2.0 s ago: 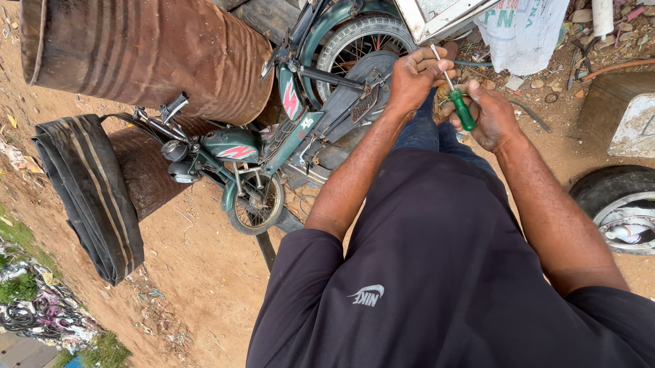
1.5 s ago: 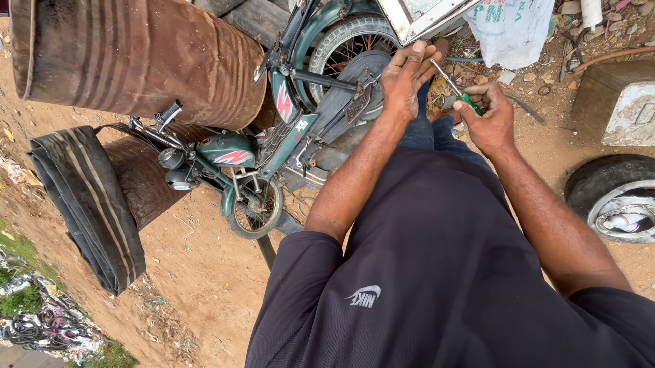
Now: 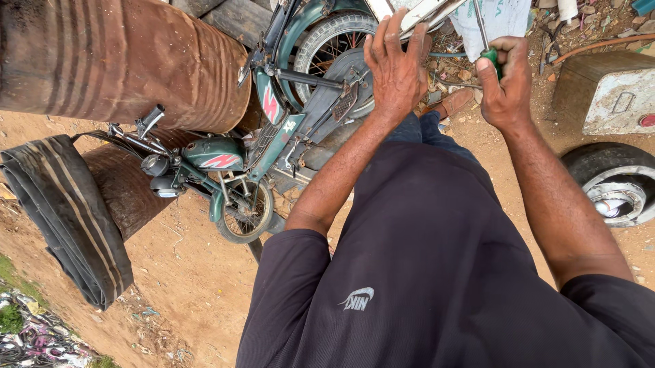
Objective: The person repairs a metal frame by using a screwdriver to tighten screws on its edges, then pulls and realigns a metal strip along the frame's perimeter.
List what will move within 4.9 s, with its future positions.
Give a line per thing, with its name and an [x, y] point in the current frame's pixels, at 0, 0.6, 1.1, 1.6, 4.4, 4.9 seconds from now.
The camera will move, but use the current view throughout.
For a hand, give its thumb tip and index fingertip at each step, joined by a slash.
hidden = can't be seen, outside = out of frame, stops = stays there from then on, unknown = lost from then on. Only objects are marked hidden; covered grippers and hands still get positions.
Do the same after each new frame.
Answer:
green-handled screwdriver: [488, 53] [470, 88] [443, 81] [441, 84] [433, 97] [432, 90]
left hand: [414, 65]/[423, 24] [384, 78]/[377, 59] [421, 60]/[419, 45] [421, 62]/[418, 49] unknown
right hand: [477, 57]/[488, 53] [463, 88]/[471, 86] [441, 84]/[442, 73] [437, 86]/[438, 75] [440, 94]/[423, 96] [441, 91]/[441, 83]

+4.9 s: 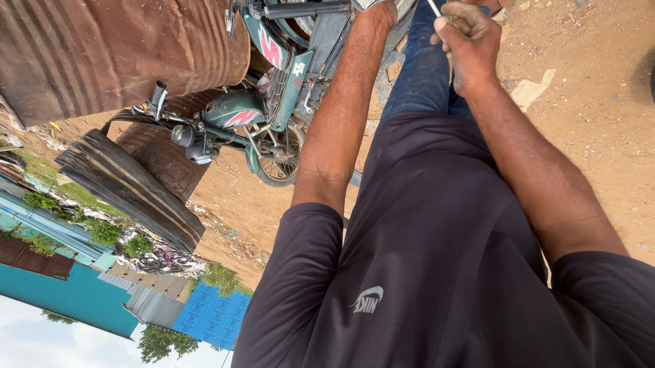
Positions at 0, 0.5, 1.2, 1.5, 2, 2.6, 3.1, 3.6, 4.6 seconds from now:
green-handled screwdriver: [440, 16] [447, 13] [441, 19] [436, 24] [435, 17] [441, 20] [428, 20] [422, 22] [418, 25]
right hand: [450, 15]/[452, 3] [432, 15]/[439, 10] [433, 25]/[425, 41] [453, 8]/[440, 21] [431, 22]/[447, 14] [434, 21]/[451, 14] [420, 24]/[424, 17] [411, 23]/[411, 25] [415, 25]/[409, 25]

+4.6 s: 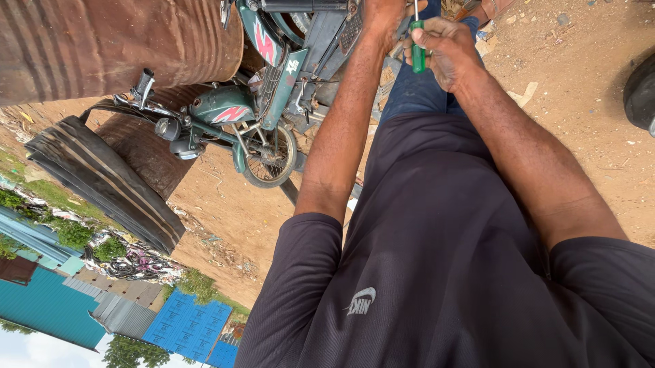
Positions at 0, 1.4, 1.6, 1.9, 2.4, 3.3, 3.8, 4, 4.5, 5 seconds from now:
green-handled screwdriver: [417, 31] [413, 37] [416, 34] [407, 36] [408, 40] [414, 37] [436, 47] [457, 47] [477, 43] [494, 40]
left hand: outside outside outside outside outside outside outside outside [394, 14]/[404, 11] [386, 20]/outside
right hand: [414, 30]/[408, 31] [415, 37]/[404, 39] [407, 39]/[408, 37] [408, 46]/[404, 37] [409, 50]/[399, 48] [411, 53]/[404, 56] [427, 73]/[445, 58] [444, 72]/[462, 63] [465, 67]/[478, 60] [481, 66]/[485, 52]

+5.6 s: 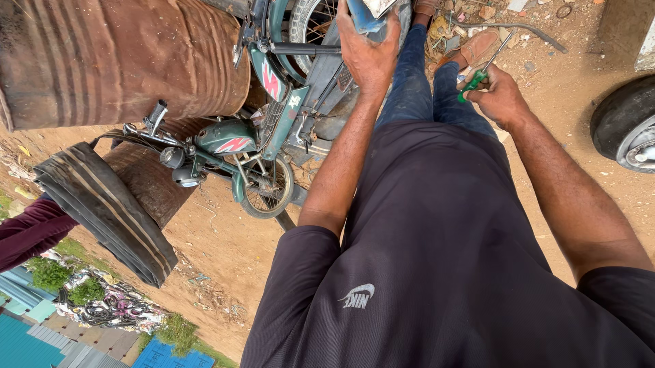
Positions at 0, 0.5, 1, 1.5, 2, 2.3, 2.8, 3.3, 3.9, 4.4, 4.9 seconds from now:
green-handled screwdriver: [481, 76] [487, 74] [512, 78] [508, 69] [509, 70] [508, 70] [509, 56] [466, 38] [457, 38] [412, 33] [409, 34]
blue and brown sheet-metal strip: [366, 16] [343, 24] [326, 29] [317, 37] [296, 54] stops
left hand: [396, 15]/outside [332, 35]/[342, 42] [326, 29]/[331, 32] [377, 25]/[364, 27] [387, 52]/[368, 32] [363, 41]/[374, 32] [298, 23]/[295, 2] [410, 18]/outside outside [411, 7]/[409, 1] [412, 6]/outside
right hand: [466, 96]/[467, 82] [475, 95]/[476, 80] [499, 99]/[502, 85] [496, 90]/[504, 76] [496, 89]/[504, 78] [495, 90]/[501, 75] [508, 70]/[523, 50] [472, 46]/[484, 40] [461, 40]/[489, 26] [420, 35]/[427, 10] [422, 34]/[420, 22]

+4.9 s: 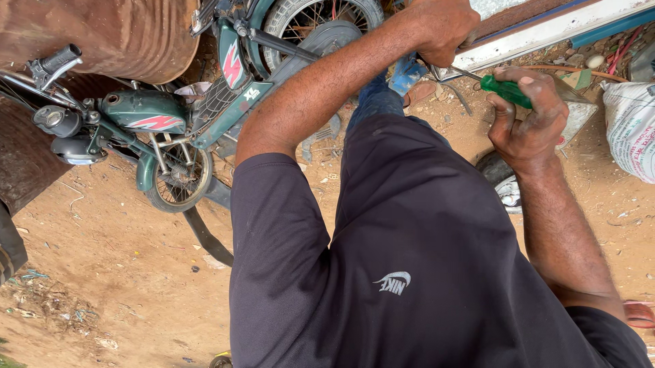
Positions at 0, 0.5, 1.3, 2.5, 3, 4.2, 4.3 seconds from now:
left hand: [440, 49]/[453, 43] [447, 49]/[451, 48] [430, 41]/[426, 35] [432, 38]/[418, 36] [425, 44]/[399, 39] [436, 57]/[407, 54] [429, 55]/[400, 51]
right hand: [491, 86]/[522, 80] [479, 102]/[504, 75] [435, 99]/[427, 93] [437, 88]/[431, 85] [445, 63]/[430, 57] [409, 96]/[424, 99] [403, 107]/[422, 111]

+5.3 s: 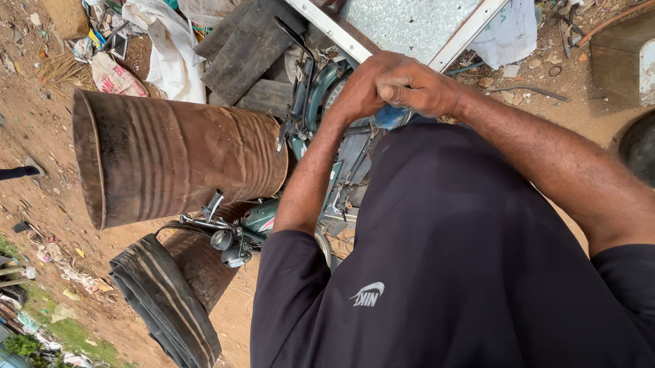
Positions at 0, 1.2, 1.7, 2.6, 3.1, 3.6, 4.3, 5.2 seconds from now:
blue and brown sheet-metal strip: [391, 117] [357, 85] [355, 91] [376, 143] [373, 156] [369, 163] [420, 147] outside
left hand: [402, 90]/[406, 74] [410, 102]/[404, 89] [386, 104]/[386, 97] [417, 67]/[414, 58] [416, 75]/[415, 70] [425, 88]/[425, 86] [418, 119]/[420, 109] [405, 85]/[434, 77]
right hand: [384, 91]/[404, 106] [410, 98]/[413, 84] [415, 128]/[378, 85] unknown

